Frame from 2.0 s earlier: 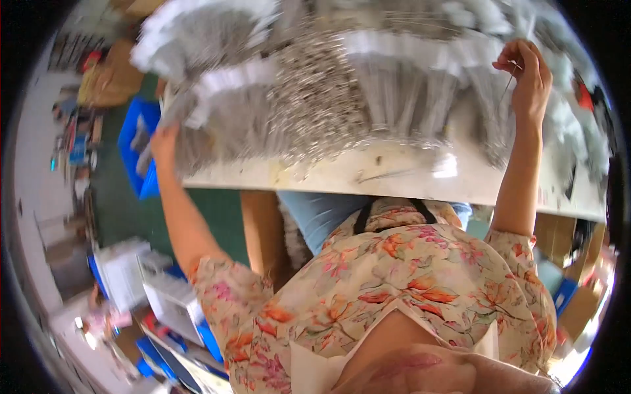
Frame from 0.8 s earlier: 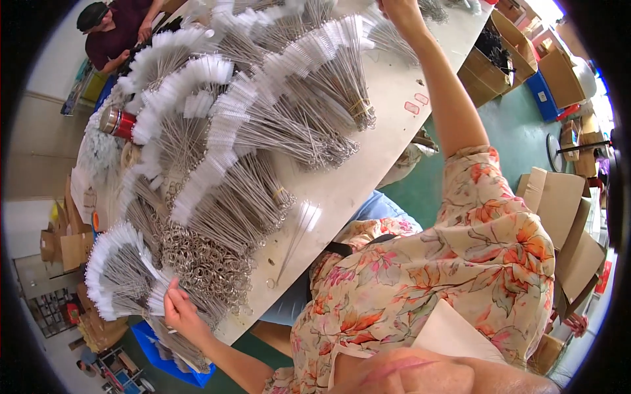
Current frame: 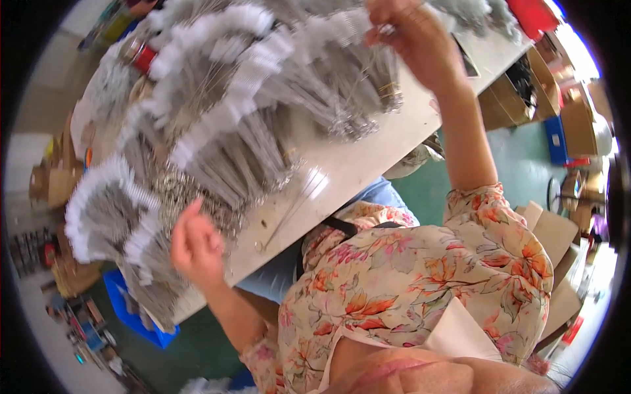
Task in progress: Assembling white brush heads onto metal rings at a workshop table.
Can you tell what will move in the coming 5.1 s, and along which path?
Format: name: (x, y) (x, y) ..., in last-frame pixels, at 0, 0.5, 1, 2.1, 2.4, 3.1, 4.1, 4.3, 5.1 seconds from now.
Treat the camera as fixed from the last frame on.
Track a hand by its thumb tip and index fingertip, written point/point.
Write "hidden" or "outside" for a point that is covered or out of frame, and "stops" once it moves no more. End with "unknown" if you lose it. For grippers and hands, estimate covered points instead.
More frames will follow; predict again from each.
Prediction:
metal ring with white brushes: (294, 208) (294, 208) (294, 208) (297, 203) (277, 221) (254, 243) (241, 247) (239, 243) (216, 249)
bunch of white wire brushes: hidden (228, 253) (236, 166) (408, 134) (312, 185) (273, 239) (257, 242) (253, 239) (226, 243)
left hand: (193, 220)/(197, 204) (210, 211)/(199, 205) (235, 220)/(197, 217) (265, 238)/(259, 241) (241, 242)/(237, 236) (242, 247)/(237, 233) (215, 244)/(202, 228) (210, 237)/(207, 226) (187, 256)/(191, 246)
right hand: (392, 10)/(377, 16) (243, 154)/(236, 152) (230, 163)/(223, 182) (359, 167)/(359, 161) (271, 237)/(267, 237) (266, 245)/(268, 245) (234, 244)/(234, 238) (229, 235)/(229, 233) (207, 252)/(205, 250)

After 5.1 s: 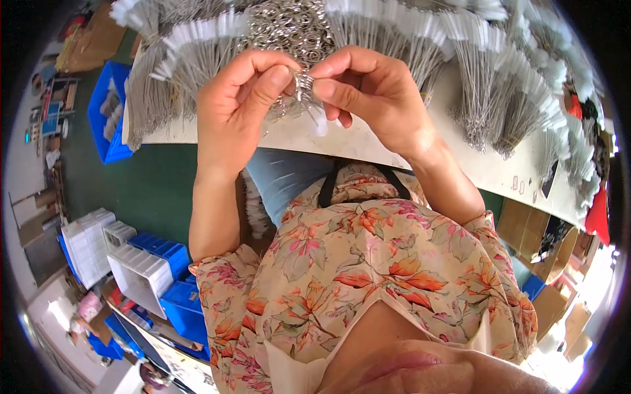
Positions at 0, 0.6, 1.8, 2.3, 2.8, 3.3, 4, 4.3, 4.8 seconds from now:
metal ring with white brushes: (308, 97) (262, 102) (217, 183) (268, 224) hidden hidden hidden hidden hidden
bunch of white wire brushes: (311, 102) (265, 106) (211, 187) (266, 225) hidden hidden hidden hidden hidden
left hand: (283, 70)/(298, 67) (209, 97)/(227, 86) (250, 168)/(250, 162) (287, 238)/(286, 238) (132, 63)/(132, 59) outside outside outside outside
right hand: (319, 88)/(312, 85) (264, 105)/(259, 101) (286, 147)/(288, 152) (312, 142)/(312, 148) (367, 48)/(359, 52) outside unknown

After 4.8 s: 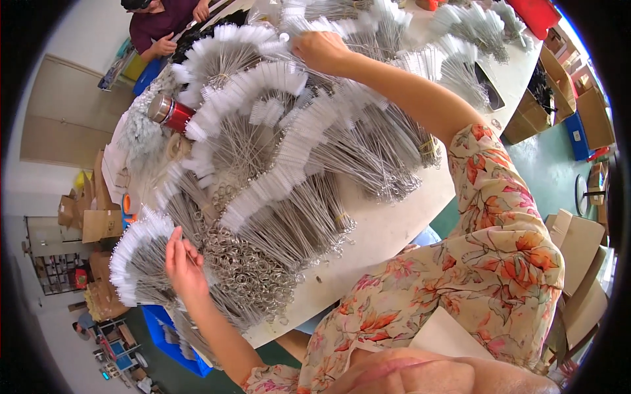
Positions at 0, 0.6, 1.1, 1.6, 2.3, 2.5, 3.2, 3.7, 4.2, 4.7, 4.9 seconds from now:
bunch of white wire brushes: hidden hidden hidden hidden (243, 284) (232, 290) (305, 292) (311, 296) (405, 204) (300, 299) (324, 281)
left hand: (175, 244)/(176, 231) (220, 332)/(228, 323) (231, 307)/(241, 299) (248, 305)/(258, 298) (266, 295)/(276, 289) (267, 288)/(265, 277) (289, 285)/(274, 288) (312, 317)/(289, 301) (304, 272)/(299, 268) (268, 312)/(275, 302) (276, 310)/(273, 301)
right hand: (298, 50)/(302, 49) (364, 35)/(371, 27) (347, 19)/(357, 7) (353, 9)/(345, 5) (367, 7)/(361, 1) (282, 77)/(272, 82) (269, 261)/(266, 270) (307, 303)/(314, 304) (363, 246)/(360, 244) (296, 311)/(293, 306) (302, 317)/(296, 315)

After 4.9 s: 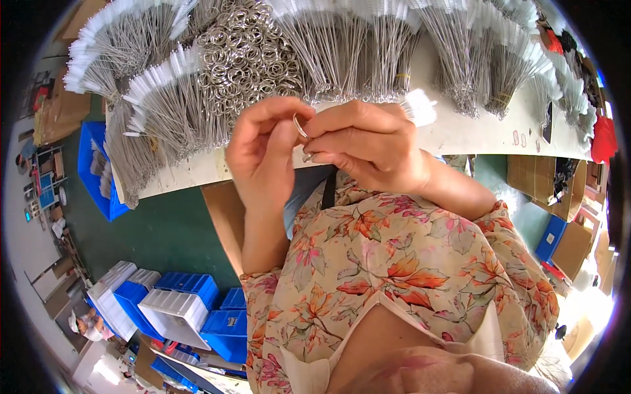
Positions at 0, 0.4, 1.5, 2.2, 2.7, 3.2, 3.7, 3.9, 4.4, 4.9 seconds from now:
bunch of white wire brushes: (389, 116) (401, 103) (375, 119) (373, 135) stops
metal ring: (300, 127) (297, 141) (305, 143) (318, 149) stops
bunch of white wire brushes: hidden hidden hidden hidden hidden hidden (94, 156) (92, 149) (146, 74) (261, 138)
left hand: (283, 121)/(288, 104) (294, 144)/(291, 110) (181, 82)/(176, 76) (178, 79)/(176, 82) (124, 159)/(119, 165) (114, 159)/(115, 167) (99, 170)/(100, 165) (102, 161)/(103, 155) (163, 102)/(172, 88) (300, 51)/(291, 38)
right hand: (319, 155)/(317, 143) (327, 156)/(321, 150) (326, 144)/(319, 138) (308, 25)/(318, 20) (492, 12)/(487, 5) (446, 17)/(451, 20) (567, 75)/(560, 73) (537, 77)/(539, 79) unknown

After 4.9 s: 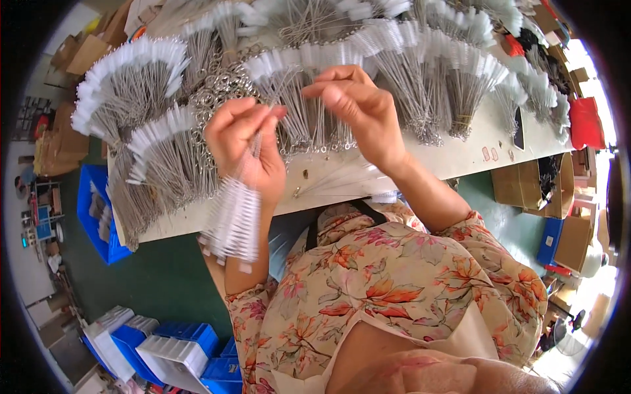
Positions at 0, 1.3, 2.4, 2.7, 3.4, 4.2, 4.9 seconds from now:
bunch of white wire brushes: (343, 181) (343, 181) (290, 185) (282, 170) (264, 163) (245, 179) (185, 287)
metal ring: (297, 193) (295, 194) (281, 176) (275, 159) (251, 151) (216, 169) (161, 268)
bunch of white wire brushes: (243, 187) (481, 159) (307, 187) (285, 166) (267, 162) (250, 181) (187, 289)
left hand: (268, 117)/(260, 108) (296, 200)/(290, 193) (271, 184)/(267, 155) (270, 176)/(257, 144) (246, 151)/(239, 120) (214, 172)/(222, 164) (146, 270)/(153, 262)
right hand: (324, 103)/(307, 90) (433, 163)/(434, 160) (308, 183)/(305, 187) (282, 154)/(278, 161) (272, 147)/(267, 151) (245, 173)/(239, 170) (248, 212)/(241, 208)

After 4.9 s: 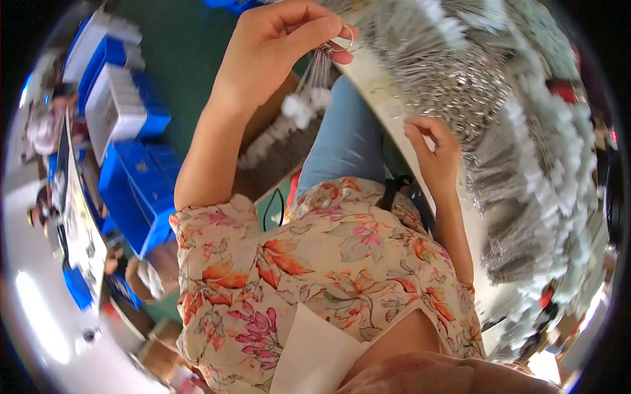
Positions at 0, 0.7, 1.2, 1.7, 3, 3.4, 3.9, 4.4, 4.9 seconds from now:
bunch of white wire brushes: (314, 81) (247, 167) hidden hidden hidden hidden hidden hidden hidden
bunch of white wire brushes: (312, 85) (247, 167) hidden hidden hidden hidden hidden hidden hidden
bunch of white wire brushes: hidden hidden hidden hidden hidden hidden (580, 90) (490, 141) (473, 177)
left hand: (325, 13)/(339, 24) (274, 182)/(275, 178) (248, 33)/(251, 31) outside (482, 13)/(476, 6) (486, 2)/outside (564, 94)/(560, 103) (530, 149)/(536, 146) (498, 202)/(533, 150)
right hand: (408, 129)/(410, 120) (396, 153)/(395, 149) (455, 154)/(459, 149) (562, 162)/(562, 157) (565, 256)/(562, 258) (563, 202)/(564, 200) (602, 212)/(598, 201) (542, 175)/(539, 158) (479, 182)/(471, 178)

